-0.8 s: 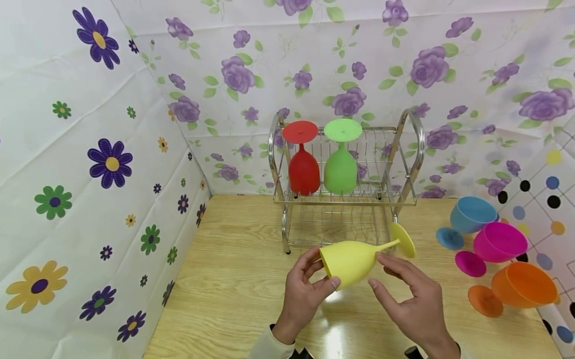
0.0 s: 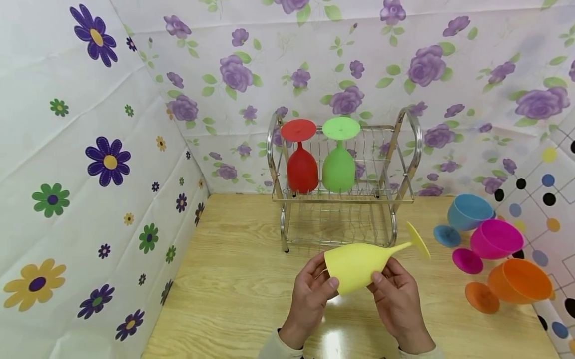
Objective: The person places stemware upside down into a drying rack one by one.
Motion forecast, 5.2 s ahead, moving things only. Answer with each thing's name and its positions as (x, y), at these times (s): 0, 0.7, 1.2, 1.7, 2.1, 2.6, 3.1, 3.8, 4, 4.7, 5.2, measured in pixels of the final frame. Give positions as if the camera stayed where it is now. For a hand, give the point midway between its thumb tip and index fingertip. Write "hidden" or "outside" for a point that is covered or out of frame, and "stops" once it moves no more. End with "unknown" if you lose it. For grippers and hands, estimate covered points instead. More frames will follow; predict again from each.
yellow plastic wine glass: (365, 263) (363, 258) (371, 243) (388, 213) (395, 182) (390, 152) (382, 153) (378, 162) stops
left hand: (331, 262) (331, 258) (316, 252) (295, 244) (280, 234) (281, 228) stops
right hand: (367, 259) (367, 253) (371, 239) (388, 211) (395, 178) (387, 149) (377, 150) (373, 158) (374, 159) (376, 159) (415, 176)

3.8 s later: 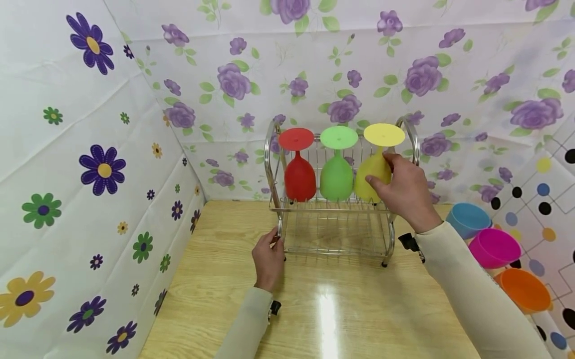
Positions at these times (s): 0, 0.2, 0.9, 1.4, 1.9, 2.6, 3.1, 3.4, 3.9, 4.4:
orange plastic wine glass: (521, 292) (521, 292) (521, 292) (521, 292) (521, 292) (521, 292) (498, 289) (497, 289) (495, 288) (472, 274)
right hand: (371, 166) (372, 167) (374, 167) (413, 185) (480, 232) (543, 285) (526, 289) (517, 289) (516, 288) (495, 272)

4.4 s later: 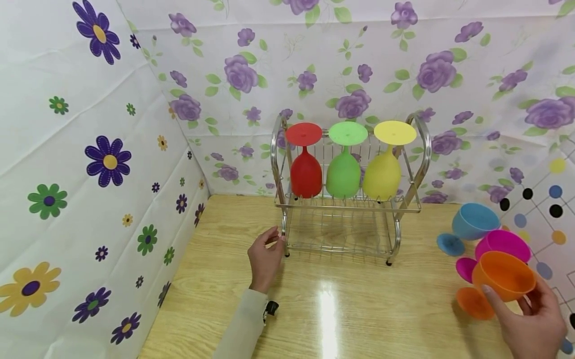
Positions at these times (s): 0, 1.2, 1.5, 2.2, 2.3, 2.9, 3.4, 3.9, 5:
orange plastic wine glass: (498, 281) (392, 277) (377, 278) (355, 284) (355, 284) (355, 284) (349, 269) (348, 259) (357, 264)
left hand: (278, 230) (321, 260) (333, 268) (340, 274) (340, 274) (334, 272) (320, 260) (316, 255) (326, 260)
right hand: (503, 274) (384, 272) (364, 273) (339, 283) (338, 284) (340, 281) (354, 274) (364, 263) (362, 255)

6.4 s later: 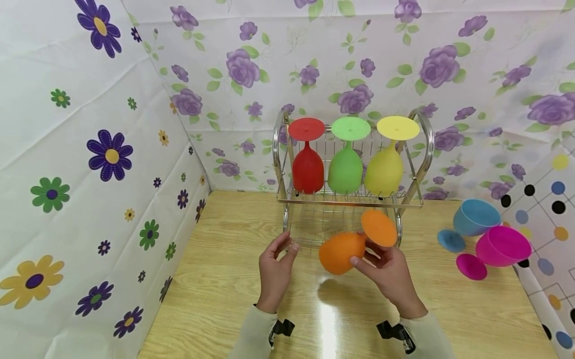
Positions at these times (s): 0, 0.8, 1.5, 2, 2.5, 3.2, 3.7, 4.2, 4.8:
orange plastic wine glass: (350, 247) (332, 243) (321, 235) (317, 227) (307, 222) stops
left hand: (291, 236) (284, 226) stops
right hand: (352, 242) (328, 240) (317, 232) (312, 222) (303, 218) (301, 220) (312, 219) (325, 223) (384, 237)

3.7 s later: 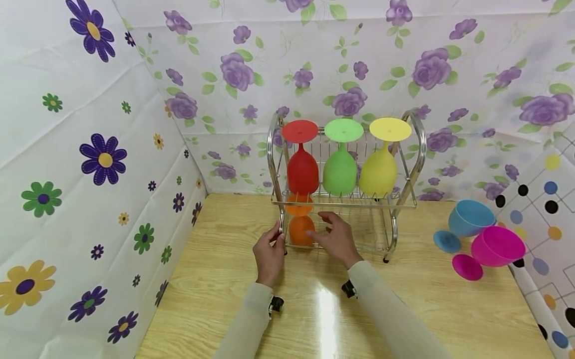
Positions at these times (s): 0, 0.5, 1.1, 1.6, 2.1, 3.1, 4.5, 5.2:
pink plastic wine glass: (492, 250) (492, 250) (492, 250) (492, 250) (492, 250) (493, 249) (493, 255) (453, 256)
left hand: (279, 226) (279, 226) (280, 226) (280, 226) (279, 227) (280, 227) (279, 230) (287, 238)
right hand: (308, 221) (321, 225) (379, 238) (434, 244) (487, 248) (501, 247) (494, 251) (450, 249)

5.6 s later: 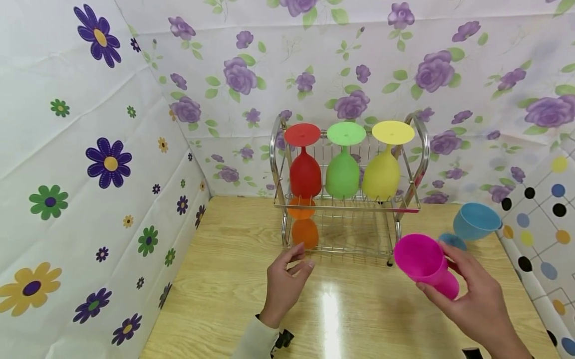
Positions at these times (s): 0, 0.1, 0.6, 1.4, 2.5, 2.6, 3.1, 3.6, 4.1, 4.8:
pink plastic wine glass: (426, 265) (417, 267) (386, 273) (366, 281) (360, 271) (358, 269) (357, 260) (367, 268) (365, 269) (363, 264)
left hand: (306, 250) (310, 252) (329, 263) (346, 273) (334, 266) (332, 264) (327, 263) (332, 268) (332, 268) (310, 258)
right hand: (419, 262) (411, 265) (379, 271) (350, 285) (367, 275) (372, 274) (376, 264) (370, 263) (367, 263) (365, 260)

